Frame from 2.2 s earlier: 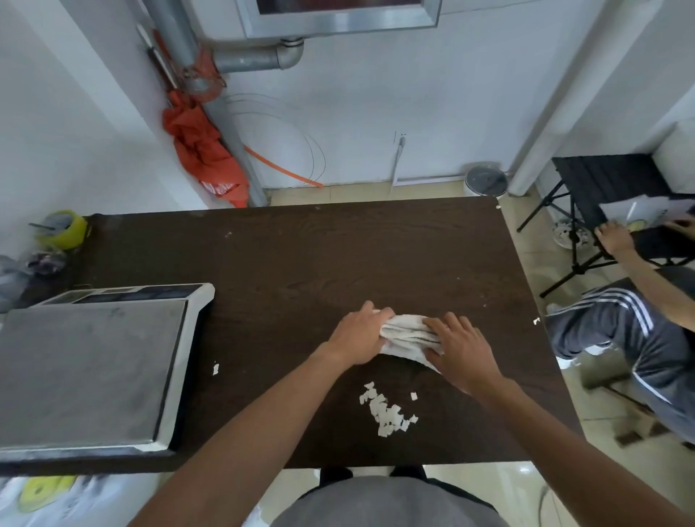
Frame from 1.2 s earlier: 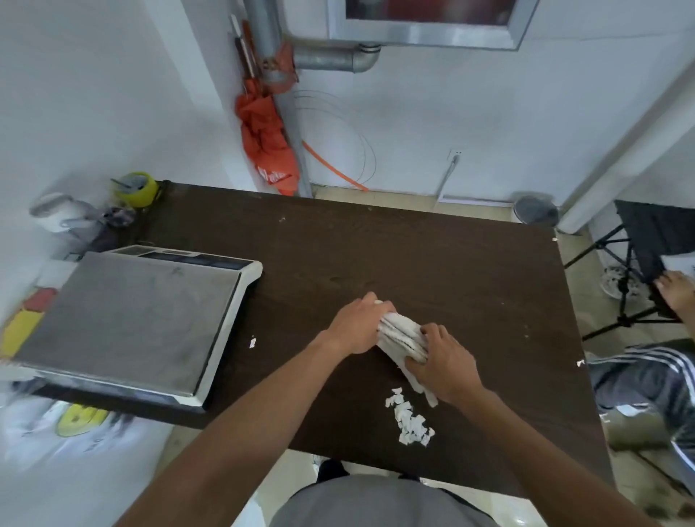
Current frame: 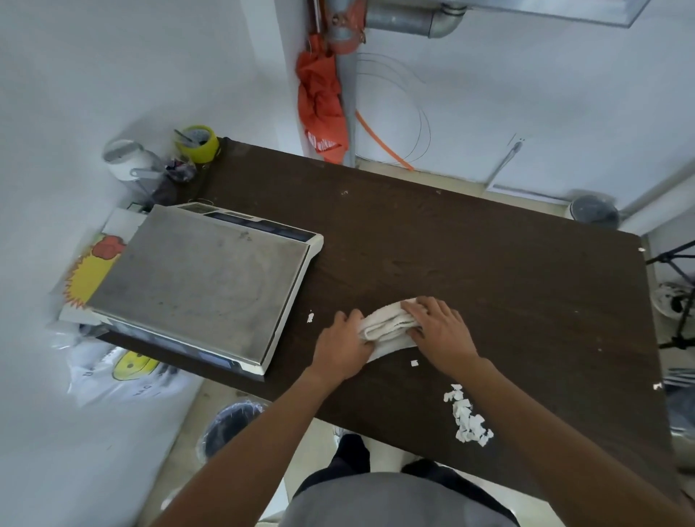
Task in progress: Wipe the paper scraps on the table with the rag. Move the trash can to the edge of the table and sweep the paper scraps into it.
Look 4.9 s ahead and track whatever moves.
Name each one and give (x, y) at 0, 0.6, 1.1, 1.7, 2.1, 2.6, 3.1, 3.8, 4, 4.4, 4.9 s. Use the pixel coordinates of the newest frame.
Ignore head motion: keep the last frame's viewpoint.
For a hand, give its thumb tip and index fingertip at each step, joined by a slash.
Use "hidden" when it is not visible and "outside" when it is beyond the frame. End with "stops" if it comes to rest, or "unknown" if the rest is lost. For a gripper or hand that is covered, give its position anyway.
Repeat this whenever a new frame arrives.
white ribbed rag: (389, 328) (390, 330) (426, 361) (394, 331) (387, 339) (377, 347) (393, 339) stops
left hand: (374, 340)/(362, 326) (388, 362)/(368, 343) (433, 403)/(414, 387) (392, 367)/(375, 350) (382, 376)/(360, 352) (361, 380)/(321, 356) (241, 492)/(225, 482) outside outside (217, 509)/(218, 505) (235, 487)/(238, 481)
right hand: (409, 329)/(405, 300) (422, 341)/(406, 312) (470, 374)/(452, 346) (433, 344)/(417, 315) (421, 349)/(406, 324) (380, 368)/(362, 331) (276, 461)/(251, 441) (227, 488)/(216, 471) (231, 476)/(227, 459) (267, 461)/(267, 446) (270, 450)/(270, 435)

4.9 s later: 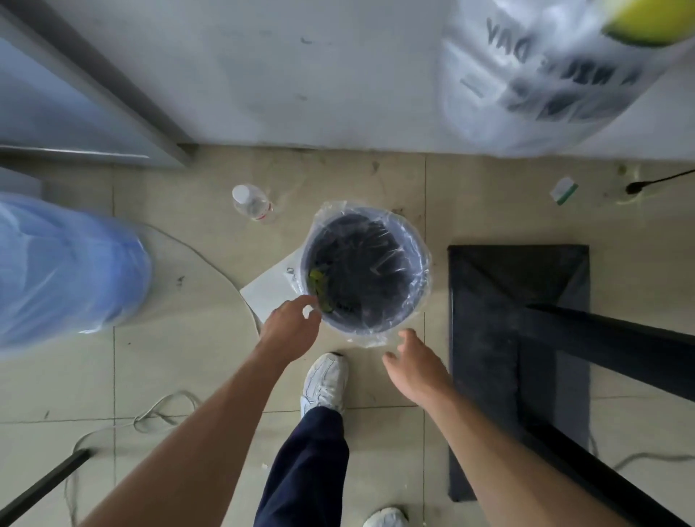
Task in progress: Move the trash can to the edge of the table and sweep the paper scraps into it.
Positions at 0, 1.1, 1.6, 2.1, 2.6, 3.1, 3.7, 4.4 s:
trash can with clear liner: (364, 271) (397, 325) outside hidden hidden outside outside outside
left hand: (314, 309)/(318, 302) (294, 375)/(290, 285) outside unknown
right hand: (387, 351)/(399, 330) (467, 413)/(454, 428) outside unknown

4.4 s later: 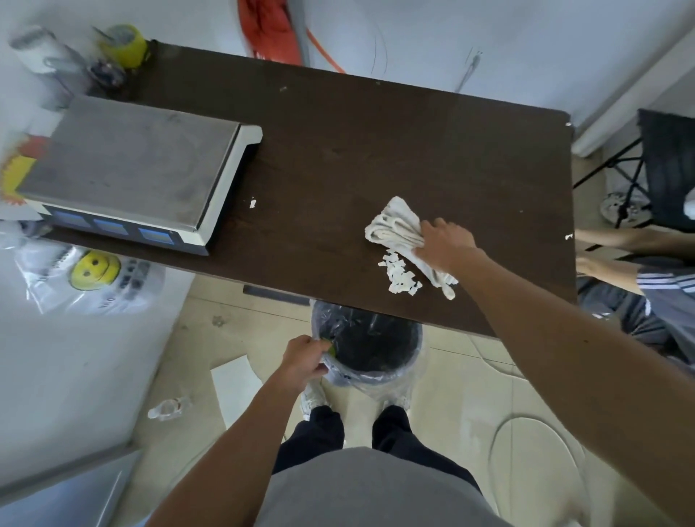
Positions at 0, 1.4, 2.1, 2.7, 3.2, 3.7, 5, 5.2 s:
white ribbed rag: (404, 234) (393, 296) (369, 313) (376, 313) (394, 296) (386, 313) (420, 263) (378, 281)
trash can with clear liner: (367, 340) (379, 339) (368, 346) (384, 350) (382, 344) (386, 351) (382, 341) (372, 343)
pile of white paper scraps: (400, 274) (382, 361) stops
left hand: (329, 349)/(325, 350) (344, 344)/(340, 345) (332, 347)/(329, 348) (341, 352)/(338, 351) (345, 352)/(341, 352) (350, 352)/(346, 352) (345, 354)/(342, 352) (341, 351)/(336, 351)
right hand: (417, 247)/(425, 232) (409, 320)/(418, 296) (387, 331)/(383, 306) (403, 324)/(387, 301) (417, 313)/(410, 286) (410, 328)/(400, 300) (425, 288)/(443, 273) (387, 309)/(402, 288)

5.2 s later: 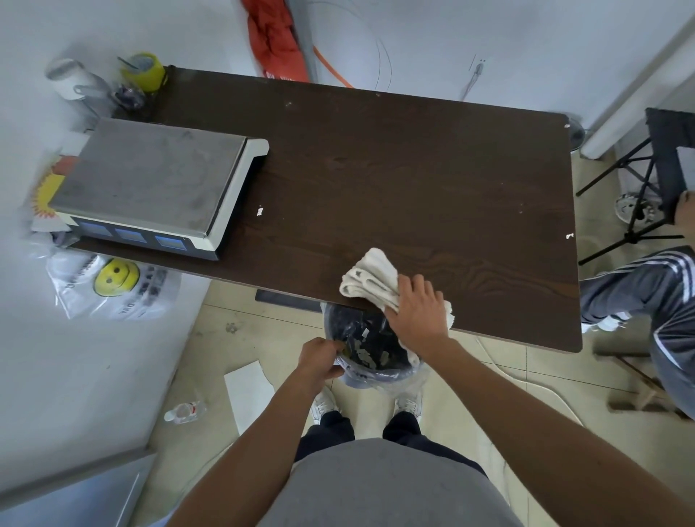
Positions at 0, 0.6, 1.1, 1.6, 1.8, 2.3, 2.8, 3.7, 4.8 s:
white ribbed rag: (380, 284) (443, 279) (537, 289) (492, 278) (454, 269) (370, 260) (292, 259) (309, 237) (357, 256)
trash can with clear liner: (374, 343) (404, 353) (436, 359) (401, 347) (377, 340) (315, 329) (273, 323) (294, 322) (299, 338)
left hand: (344, 351)/(339, 351) (368, 350)/(367, 350) (398, 344)/(396, 346) (364, 342)/(363, 344) (341, 344)/(341, 345) (281, 347)/(279, 348) (242, 350)/(240, 351) (257, 346)/(256, 347) (271, 373)/(270, 375)
right hand: (386, 309)/(401, 289) (449, 299)/(470, 282) (541, 312)/(566, 310) (491, 300)/(516, 296) (455, 294)/(477, 288) (368, 286)/(387, 272) (287, 276)/(303, 256) (307, 256)/(321, 229) (302, 299)/(292, 258)

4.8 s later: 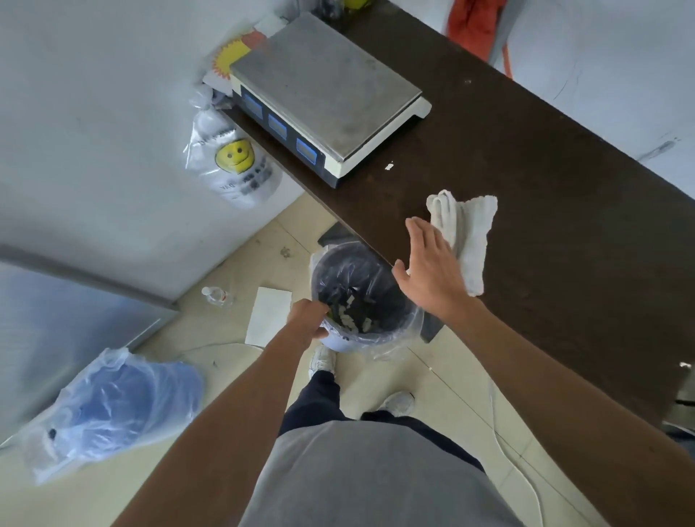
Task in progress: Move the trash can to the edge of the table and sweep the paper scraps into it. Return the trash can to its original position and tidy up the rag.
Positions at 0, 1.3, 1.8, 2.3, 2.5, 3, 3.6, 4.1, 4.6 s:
trash can with clear liner: (362, 294) (260, 272) (256, 269) (259, 270) stops
left hand: (325, 309)/(323, 310) (240, 303)/(242, 304) (245, 295)/(246, 294) (249, 297)/(248, 294) (246, 298)/(246, 300) (224, 275)/(221, 282) (210, 195)/(214, 202) (256, 82)/(263, 100) (424, 103)/(413, 119)
right hand: (397, 263)/(410, 223) (285, 285)/(288, 283) (268, 285)/(278, 276) (275, 288)/(279, 276) (272, 289)/(275, 276) (257, 272)/(263, 258) (258, 209)/(264, 197) (342, 129)/(349, 133) (480, 124)/(481, 119)

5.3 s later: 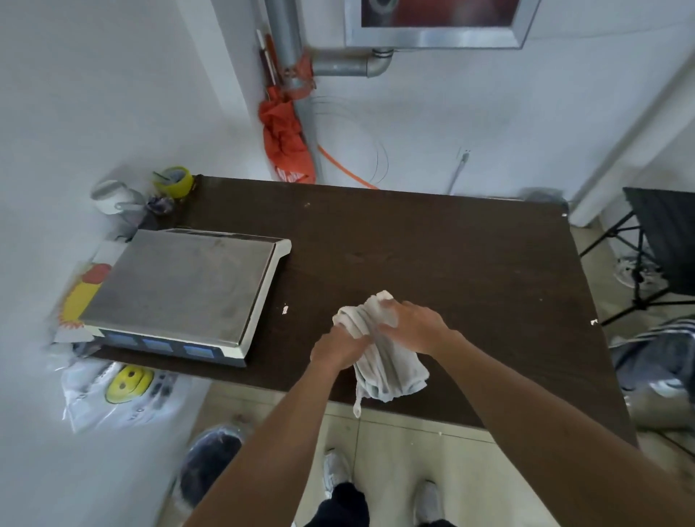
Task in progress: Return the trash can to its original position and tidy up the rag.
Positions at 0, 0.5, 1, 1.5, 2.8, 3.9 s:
white ribbed rag: (380, 350) (376, 343) (375, 301) (368, 253) (349, 223) (350, 228)
left hand: (375, 332)/(351, 333) (356, 331)/(351, 329) (359, 287)/(353, 283) (346, 238)/(346, 230) (319, 215)/(301, 200) (344, 254)/(337, 207)
right hand: (376, 325)/(382, 303) (392, 324)/(393, 299) (399, 288)/(404, 288) (390, 236)/(389, 239) (372, 223)/(377, 215) (349, 223)/(364, 207)

